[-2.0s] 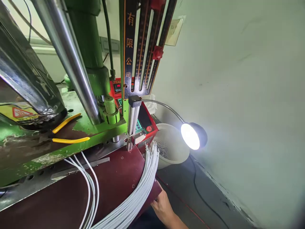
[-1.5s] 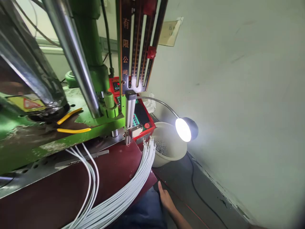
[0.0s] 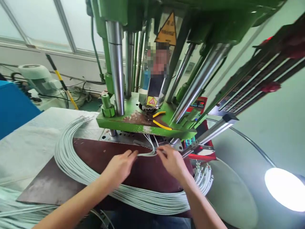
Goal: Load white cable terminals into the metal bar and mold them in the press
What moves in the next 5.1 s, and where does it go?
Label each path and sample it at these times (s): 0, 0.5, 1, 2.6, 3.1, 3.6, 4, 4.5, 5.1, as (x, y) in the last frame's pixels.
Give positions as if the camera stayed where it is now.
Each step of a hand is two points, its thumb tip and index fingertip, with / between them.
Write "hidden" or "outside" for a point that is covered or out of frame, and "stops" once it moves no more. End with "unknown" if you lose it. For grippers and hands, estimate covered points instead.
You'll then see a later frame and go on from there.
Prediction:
flat metal bar: (149, 146) (149, 152) (156, 165) (166, 165) (166, 165) (166, 165) (166, 165) (166, 165) (185, 171)
small bunch of white cables: (147, 154) (110, 141) (155, 161) stops
left hand: (132, 158)/(137, 154) (103, 146)/(105, 141) (129, 161)/(132, 152) outside unknown
right hand: (159, 151)/(157, 151) (163, 162)/(158, 157) (170, 170)/(164, 165) outside (238, 217)/(205, 202) (235, 218)/(209, 206) (225, 228)/(209, 208) (196, 193)/(185, 185) (189, 179)/(188, 176)

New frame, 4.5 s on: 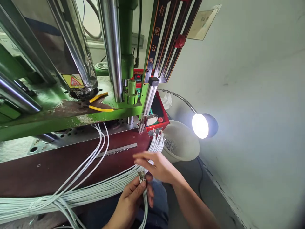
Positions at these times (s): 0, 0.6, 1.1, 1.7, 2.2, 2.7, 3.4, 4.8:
flat metal bar: (117, 150) (133, 148) (140, 161) (137, 164) (142, 164) (139, 166) (138, 166) (140, 168)
small bunch of white cables: (144, 198) (137, 201) (143, 203) (142, 206) (146, 204) (143, 206) stops
left hand: (147, 183)/(153, 187) (141, 180)/(147, 184) (151, 178)/(150, 196) (153, 177)/(151, 197) (148, 181)/(150, 187) (148, 181)/(145, 190) (148, 179)/(144, 189) (145, 176)/(141, 187)
right hand: (137, 163)/(132, 160) (138, 153)/(139, 149) (144, 166)/(137, 159) (143, 169)/(136, 159) (149, 168)/(140, 161) (145, 171)/(137, 164) (145, 171)/(136, 164) (147, 173)/(138, 165)

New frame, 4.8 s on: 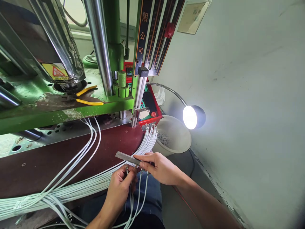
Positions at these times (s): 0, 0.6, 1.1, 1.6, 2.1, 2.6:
flat metal bar: (133, 160) (136, 157) (139, 156) (137, 157) (133, 157) (132, 155)
small bunch of white cables: (137, 197) (140, 195) (142, 193) (141, 193) (137, 191) (137, 189)
left hand: (138, 167)/(135, 177) (138, 170)/(139, 168) (136, 168)/(137, 178) (134, 164)/(132, 175) (130, 163)/(129, 175) (130, 162)/(131, 172)
right hand: (141, 165)/(132, 158) (144, 161)/(135, 154) (147, 161)/(138, 154) (143, 161)/(135, 155) (141, 162)/(132, 155) (140, 159)/(131, 153)

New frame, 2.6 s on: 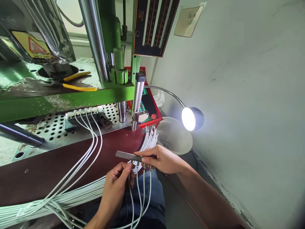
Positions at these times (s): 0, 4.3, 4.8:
flat metal bar: (133, 157) (123, 147) (125, 147)
small bunch of white cables: (90, 151) hidden (95, 175)
small bunch of white cables: (141, 194) (136, 172) (142, 178)
right hand: (142, 161)/(133, 155) (116, 138)/(120, 134) (118, 140)/(121, 138)

